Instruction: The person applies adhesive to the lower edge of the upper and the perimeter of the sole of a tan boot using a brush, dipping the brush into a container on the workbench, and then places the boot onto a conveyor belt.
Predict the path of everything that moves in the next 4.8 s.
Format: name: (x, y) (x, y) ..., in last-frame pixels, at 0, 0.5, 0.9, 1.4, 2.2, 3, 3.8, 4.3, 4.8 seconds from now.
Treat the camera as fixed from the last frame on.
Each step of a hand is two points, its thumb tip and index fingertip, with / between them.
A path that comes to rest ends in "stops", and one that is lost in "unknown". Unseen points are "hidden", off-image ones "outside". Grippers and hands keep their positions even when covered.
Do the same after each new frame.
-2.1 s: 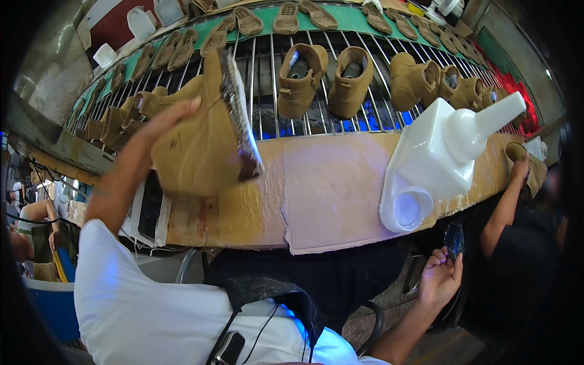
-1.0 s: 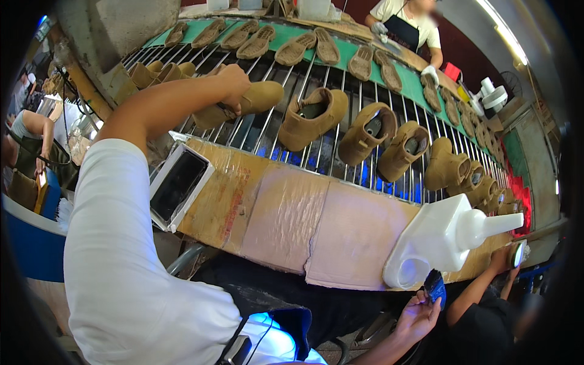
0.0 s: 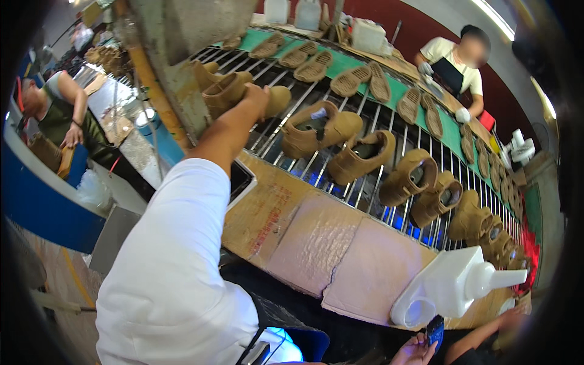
blue glue brush: (434, 332) (435, 337) (435, 341) (436, 345) (421, 320) (388, 311) (379, 329) (380, 342) outside
tan boot: (242, 96) (256, 80) (353, 359) (441, 302) (365, 325) (341, 318) (333, 313) (333, 314) (337, 316)
left hand: (260, 122)/(267, 86) (320, 110)/(324, 47) (400, 272)/(460, 199) (375, 300)/(414, 252) (346, 299)/(375, 289) (329, 306)/(350, 306) (330, 306)/(347, 309) (332, 306)/(349, 308) (333, 309)/(357, 307)
right hand: (438, 344)/(436, 332) (455, 330)/(454, 319) (447, 343)/(449, 333) (435, 346)/(438, 343) (415, 319)/(423, 316) (399, 312)/(395, 311) (381, 333)/(383, 325) (379, 346)/(381, 336) outside

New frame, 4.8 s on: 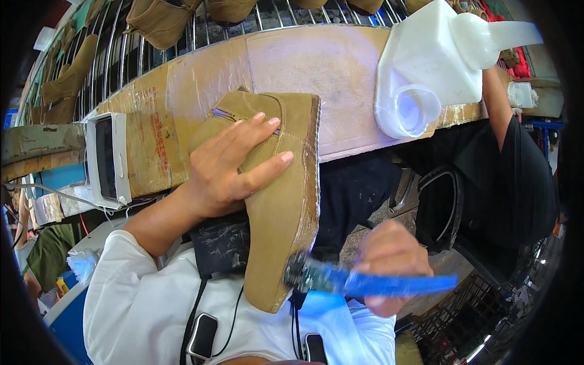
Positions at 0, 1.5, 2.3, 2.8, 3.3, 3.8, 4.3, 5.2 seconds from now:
blue glue brush: (367, 280) (428, 276) (499, 229) (459, 141) (430, 140) (439, 115) (433, 192) (423, 236)
tan boot: (272, 187) (319, 187) (381, 122) (246, 25) (283, 140) (306, 161) (310, 152) (307, 157)
left hand: (273, 175)/(290, 155) (292, 153)/(325, 113) (315, 121)/(351, 61) (251, 108)/(258, 52) (273, 172)/(282, 98) (278, 214)/(302, 119) (291, 202)/(306, 101) (308, 171)/(311, 97)
right hand: (361, 290)/(368, 259) (450, 302)/(437, 260) (497, 287)/(507, 222) (454, 141)/(459, 134) (433, 141)/(432, 137) (453, 122)/(449, 111) (441, 214)/(433, 185) (407, 250)/(423, 222)

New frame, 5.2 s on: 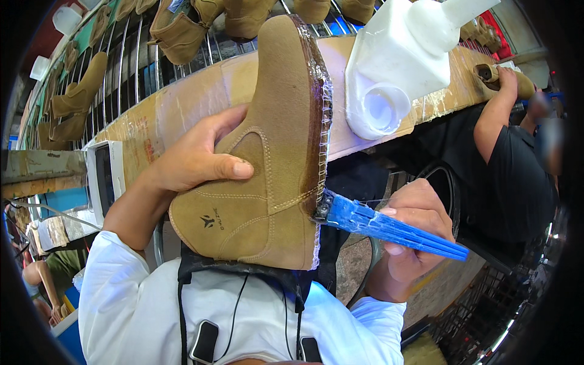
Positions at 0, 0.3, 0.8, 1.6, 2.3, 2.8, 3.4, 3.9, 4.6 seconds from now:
blue glue brush: (388, 225) (389, 216) (401, 186) (389, 158) (391, 188) (409, 233) (424, 231) (440, 217) (435, 124)
tan boot: (269, 164) (273, 165) (277, 158) (263, 159) (262, 162) (260, 160) (250, 170) (238, 170) (193, 157)
left hand: (260, 173)/(274, 112) (268, 176)/(277, 115) (270, 173)/(274, 110) (253, 132)/(257, 110) (250, 131)/(262, 109) (232, 99)/(258, 100) (220, 121)/(263, 122) (233, 125)/(274, 120) (167, 128)/(200, 116)
right hand: (372, 241)/(386, 212) (364, 224)/(385, 197) (400, 192)/(415, 171) (400, 163)/(398, 148) (390, 206)/(394, 179) (395, 253)/(417, 219) (417, 254)/(441, 229) (443, 223)/(458, 205) (452, 143)/(439, 133)

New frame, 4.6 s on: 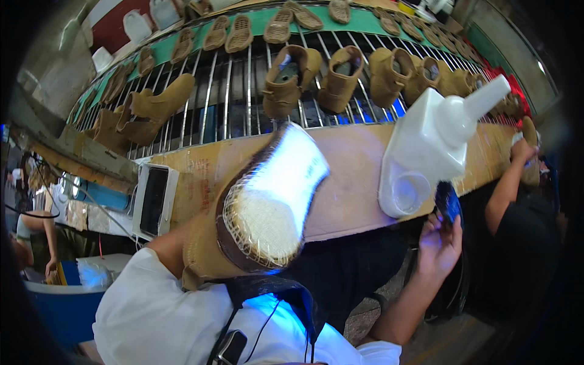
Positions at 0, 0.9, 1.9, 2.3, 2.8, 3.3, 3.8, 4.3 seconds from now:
blue glue brush: (448, 204) (450, 206) (448, 205) (448, 209) (438, 205) (414, 200) (424, 202) (389, 219)
tan boot: (255, 208) (229, 94) stops
tan boot: (109, 130) (109, 130) (109, 130) (126, 120) (160, 50) (295, 146) (295, 188) (281, 242)
left hand: (236, 178)/(265, 176) (212, 66)/(200, 69) (166, 92)/(157, 88) (150, 124)/(140, 100) (167, 62)/(160, 28) (296, 184)/(283, 125) (270, 199)/(274, 151) (278, 235)/(287, 217)
right hand: (460, 219)/(450, 212) (463, 217)/(451, 213) (461, 214)/(449, 208) (460, 216)/(449, 211) (432, 206)/(434, 204) (411, 204)/(414, 195) (434, 199)/(429, 199) (403, 216)/(398, 214)

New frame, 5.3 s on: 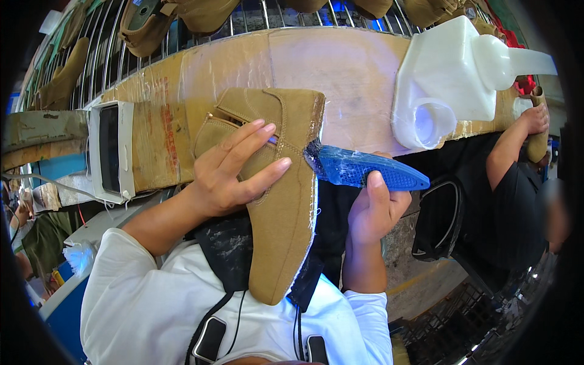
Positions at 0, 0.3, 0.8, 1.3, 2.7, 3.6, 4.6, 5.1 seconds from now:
blue glue brush: (365, 168) (366, 185) (375, 196) (410, 220) (465, 280) (452, 154) (455, 147) (442, 220)
tan boot: (272, 182) (272, 182) (276, 184) (287, 196) (394, 207) (270, 29) (334, 176) (374, 173)
left hand: (270, 168)/(286, 159) (270, 168)/(286, 157) (270, 167)/(290, 154) (272, 169)/(312, 150) (315, 154)/(362, 95) (244, 122)/(247, 70) (296, 227)/(315, 139) (332, 216)/(339, 109)
right hand: (375, 178)/(368, 162) (373, 198)/(366, 182) (384, 208)/(375, 189) (415, 247)/(407, 218) (470, 318)/(479, 268) (450, 157)/(457, 149) (471, 157)/(469, 137) (448, 246)/(441, 211)

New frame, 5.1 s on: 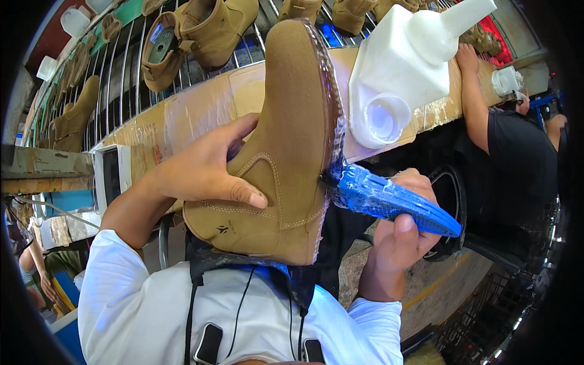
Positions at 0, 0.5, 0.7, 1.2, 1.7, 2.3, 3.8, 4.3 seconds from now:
blue glue brush: (391, 199) (381, 229) (394, 223) (427, 138) (387, 157) (389, 221) (398, 141) (310, 183)
tan boot: (278, 160) (276, 163) (272, 165) (260, 171) (258, 166) (253, 168) (239, 188) (221, 196)
left hand: (270, 208)/(279, 125) (270, 187)/(281, 116) (267, 183)/(279, 119) (249, 163)/(262, 125) (252, 147)/(262, 124) (233, 127)/(255, 122) (270, 205)/(289, 163) (277, 205)/(300, 165)
right hand: (402, 223)/(392, 191) (375, 247)/(389, 216) (390, 246)/(395, 209) (422, 141)/(428, 132) (399, 161)/(395, 148) (392, 242)/(393, 208) (435, 148)/(403, 143) (327, 191)/(335, 172)

